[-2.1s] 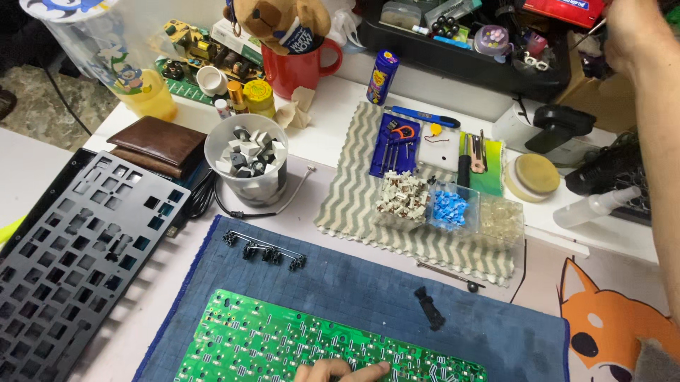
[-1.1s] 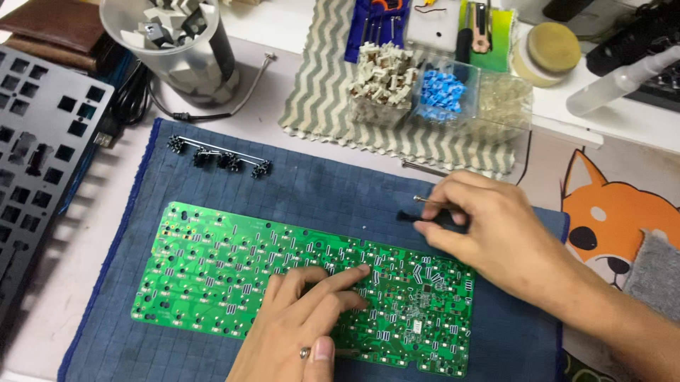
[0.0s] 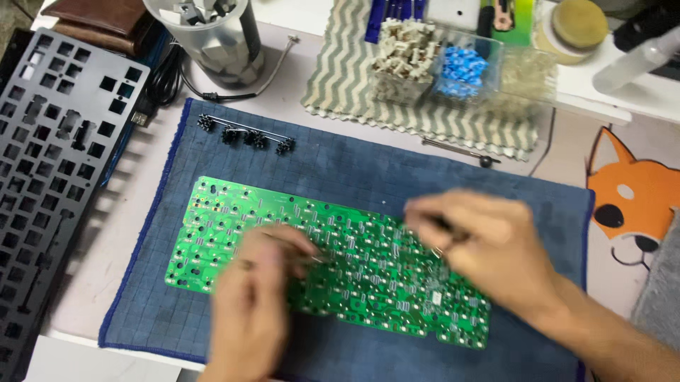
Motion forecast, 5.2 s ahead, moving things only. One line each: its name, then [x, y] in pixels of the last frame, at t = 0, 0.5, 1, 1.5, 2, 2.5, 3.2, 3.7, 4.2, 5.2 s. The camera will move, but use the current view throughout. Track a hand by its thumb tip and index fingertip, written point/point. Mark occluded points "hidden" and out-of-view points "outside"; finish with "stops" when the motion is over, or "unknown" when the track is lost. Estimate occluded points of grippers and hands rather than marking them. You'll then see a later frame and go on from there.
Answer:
green keyboard circuit board: [331, 263] [331, 263] [343, 260] [373, 269] stops
silver precision screwdriver: [438, 248] [562, 273] [557, 297] [675, 316] [510, 245] [483, 272] [468, 274] [463, 266] [460, 270] [478, 267]
silver precision screwdriver: [302, 255] [168, 227] [151, 228] [231, 249] [363, 253] [355, 233] [360, 235] stops
small black cloth scrap: [438, 223] [469, 194] stops
left hand: [264, 251]/[297, 278] [126, 216]/[177, 247] [112, 219]/[155, 266] [202, 235]/[246, 273] [368, 256]/[388, 259] [354, 234]/[366, 231] [359, 234]/[367, 229] stops
right hand: [413, 235]/[410, 224] [527, 270]/[519, 277] [521, 299]/[498, 285] outside/[596, 271] [478, 238]/[472, 255] [437, 268]/[467, 273] [427, 264]/[464, 272] [421, 259]/[455, 271] stops

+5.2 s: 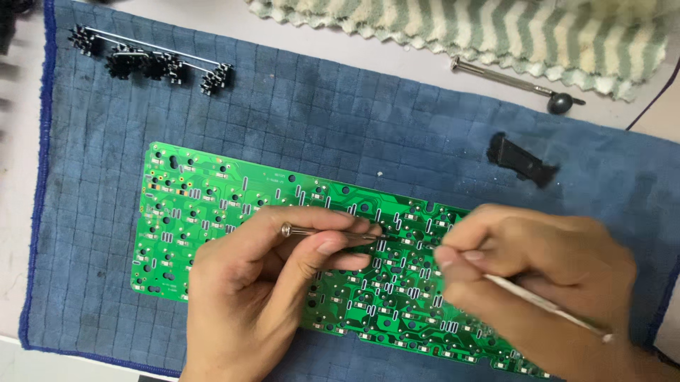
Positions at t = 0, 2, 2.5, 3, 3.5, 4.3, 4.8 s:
silver precision screwdriver: [521, 292] [562, 257] [493, 299] [477, 298] [474, 298] [478, 300] [482, 300]
silver precision screwdriver: [336, 235] hidden hidden [348, 230] [346, 225] [349, 223] [351, 222]
right hand: [431, 267]/[485, 301] [483, 227]/[528, 265] [437, 257]/[496, 297] [422, 252]/[480, 293] [432, 249]/[473, 289] [425, 246]/[467, 288] [429, 245]/[479, 288]

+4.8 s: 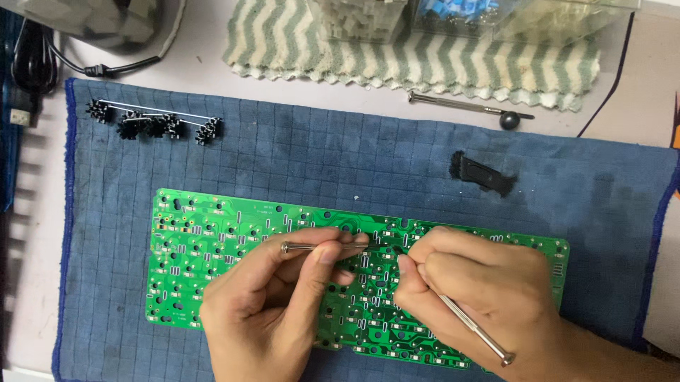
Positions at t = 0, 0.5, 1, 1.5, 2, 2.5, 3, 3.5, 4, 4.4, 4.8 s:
silver precision screwdriver: [453, 307] [456, 311] [459, 312] [452, 309] [453, 310] [466, 303] [445, 305] stops
silver precision screwdriver: [329, 246] [330, 247] [326, 248] [329, 248] [326, 246] [314, 246] stops
left hand: [332, 252]/[340, 242] [332, 252]/[339, 243] [331, 254]/[339, 245] [333, 252]/[340, 244] [332, 253]/[339, 244] [317, 253]/[329, 241] stops
right hand: [405, 260]/[448, 296] [408, 257]/[454, 301] [408, 265]/[458, 302] [410, 260]/[453, 300] [405, 264]/[451, 301] [400, 266]/[440, 303] [390, 266]/[434, 297] [394, 267]/[438, 304] [393, 266]/[432, 296] [398, 263]/[439, 299] [396, 260]/[439, 297]

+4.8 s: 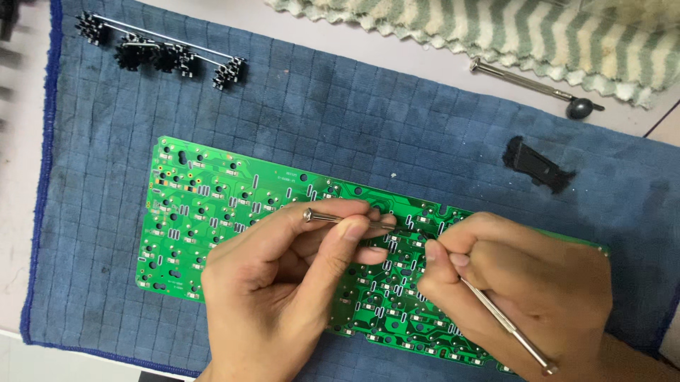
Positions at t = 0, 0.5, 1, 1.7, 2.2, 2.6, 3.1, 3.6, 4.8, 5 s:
silver precision screwdriver: [484, 300] [490, 305] [487, 303] [488, 299] [487, 300] [498, 313] [500, 309] [498, 308] [517, 308] [593, 243]
left hand: [360, 229]/[370, 220] [359, 230]/[367, 220] [358, 231]/[366, 220] [358, 228]/[366, 219] [359, 228]/[367, 218] [360, 226]/[366, 214] [360, 223]/[367, 217] [361, 227]/[369, 217] [360, 227]/[366, 214] [353, 221]/[362, 208]
right hand: [431, 247]/[483, 293] [430, 248]/[482, 292] [440, 245]/[473, 288] [435, 247]/[477, 297] [427, 250]/[486, 294] [447, 262]/[501, 302] [445, 254]/[500, 300] [443, 259]/[502, 304] [458, 259]/[472, 281] [550, 239]/[574, 219]

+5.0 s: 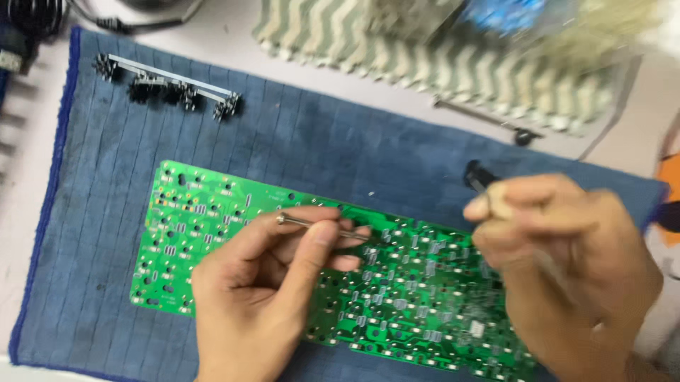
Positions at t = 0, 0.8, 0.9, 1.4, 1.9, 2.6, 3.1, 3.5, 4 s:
silver precision screwdriver: [533, 250] [495, 279] [495, 316] [508, 285] [478, 262] [617, 247] [562, 304] [513, 295] [465, 308]
silver precision screwdriver: [323, 228] [299, 225] [301, 228] [309, 235] [311, 229] [294, 227] [315, 228] [313, 222] [314, 221]
small black cloth scrap: [480, 176] [439, 234] [414, 277] [447, 238] [411, 244] [504, 191] [496, 184] stops
left hand: [331, 234]/[339, 224] [292, 227]/[323, 224] [290, 228]/[322, 215] [301, 238]/[330, 228] [307, 232]/[330, 221] [286, 236]/[315, 218] [325, 240]/[338, 225] [321, 233]/[330, 217] [325, 234]/[332, 216]
right hand: [502, 249]/[515, 230] [445, 250]/[472, 306] [405, 291]/[481, 340] [449, 247]/[497, 322] [404, 266]/[437, 277] [524, 205]/[589, 272] [493, 255]/[520, 227] [450, 270]/[487, 259] [401, 270]/[463, 309]

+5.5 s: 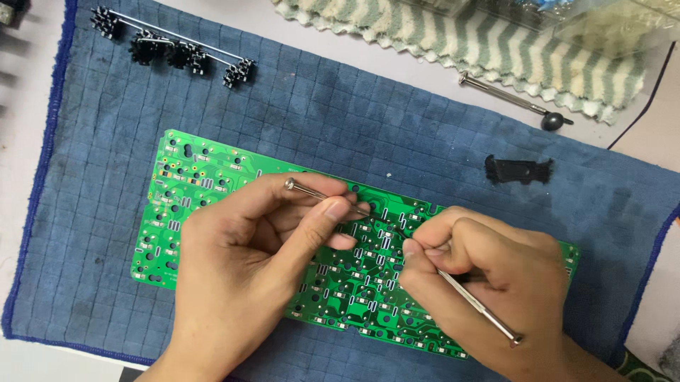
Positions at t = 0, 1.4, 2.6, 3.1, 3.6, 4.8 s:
silver precision screwdriver: [457, 286] [455, 285] [453, 284] [451, 285] [449, 285] [513, 268]
right hand: [408, 252]/[467, 286] [405, 251]/[463, 289] [406, 247]/[462, 287] [403, 250]/[458, 290] [403, 248]/[462, 292] [456, 234]/[502, 260]

